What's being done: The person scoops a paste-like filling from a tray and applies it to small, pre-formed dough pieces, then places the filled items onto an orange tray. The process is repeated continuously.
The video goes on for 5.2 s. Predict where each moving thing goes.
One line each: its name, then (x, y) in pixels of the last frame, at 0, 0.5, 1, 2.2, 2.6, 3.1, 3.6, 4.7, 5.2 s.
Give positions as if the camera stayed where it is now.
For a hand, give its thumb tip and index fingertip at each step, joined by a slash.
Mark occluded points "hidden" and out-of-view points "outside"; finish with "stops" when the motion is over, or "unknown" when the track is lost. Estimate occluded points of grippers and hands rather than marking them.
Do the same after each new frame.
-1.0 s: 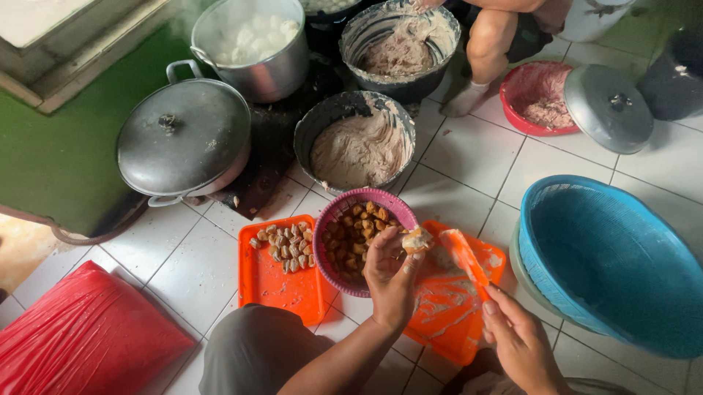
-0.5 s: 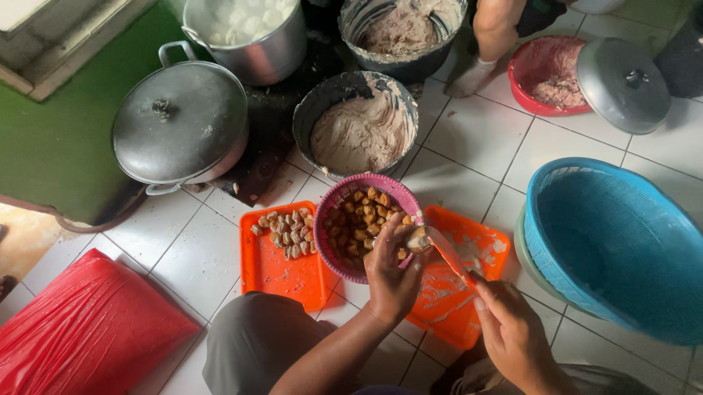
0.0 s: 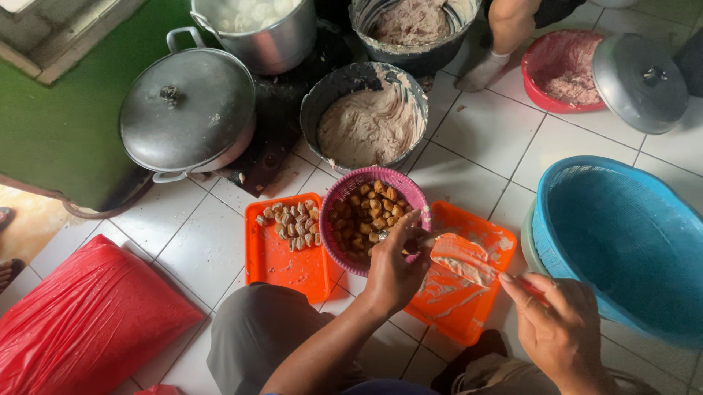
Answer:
orange plastic spatula: (475, 262) (467, 255) (461, 253) (536, 237) (529, 245) (577, 184) outside (663, 228) (493, 209)
fried dough piece with paste filling: (418, 240) (433, 237) (413, 224) hidden hidden hidden hidden hidden hidden
left hand: (424, 258)/(416, 209) (440, 251)/(423, 212) (416, 239)/(400, 205) (266, 226)/(259, 222) (269, 222)/(258, 218) (289, 165)/(268, 148) (348, 210)/(341, 180) (385, 212)/(382, 199) (399, 209)/(405, 206)
right hand: (518, 298)/(504, 275) (495, 297)/(494, 277) (493, 293)/(489, 273) (529, 264)/(529, 256) (535, 263)/(534, 253) (592, 225)/(587, 208) outside (633, 275)/(625, 264) (479, 247)/(483, 234)

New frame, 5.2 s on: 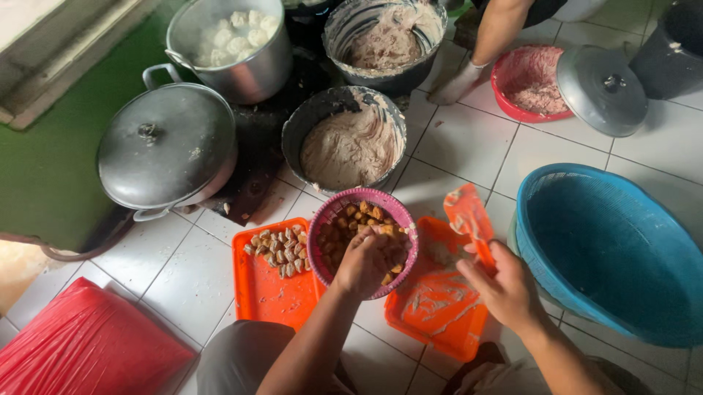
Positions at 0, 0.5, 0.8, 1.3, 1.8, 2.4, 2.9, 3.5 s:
orange plastic spatula: (473, 225) (434, 248) (451, 242) (442, 249) (436, 243) (455, 260) (486, 266) (430, 285)
golden fried dough piece: (384, 232) (421, 273) (432, 278) (429, 279) (413, 277) (361, 280) (373, 286) (350, 265)
left hand: (383, 231)/(388, 228) (405, 270)/(417, 272) (430, 301)/(425, 273) (419, 286)/(423, 286) (405, 282)/(410, 282) (354, 286)/(358, 280) (369, 290)/(374, 285) (343, 274)/(348, 272)
right hand: (463, 264)/(467, 250) (426, 281)/(426, 263) (441, 280)/(437, 283) (442, 284)/(435, 274) (442, 274)/(445, 267) (477, 267)/(465, 249) (502, 269)/(501, 275) (441, 283)/(440, 287)

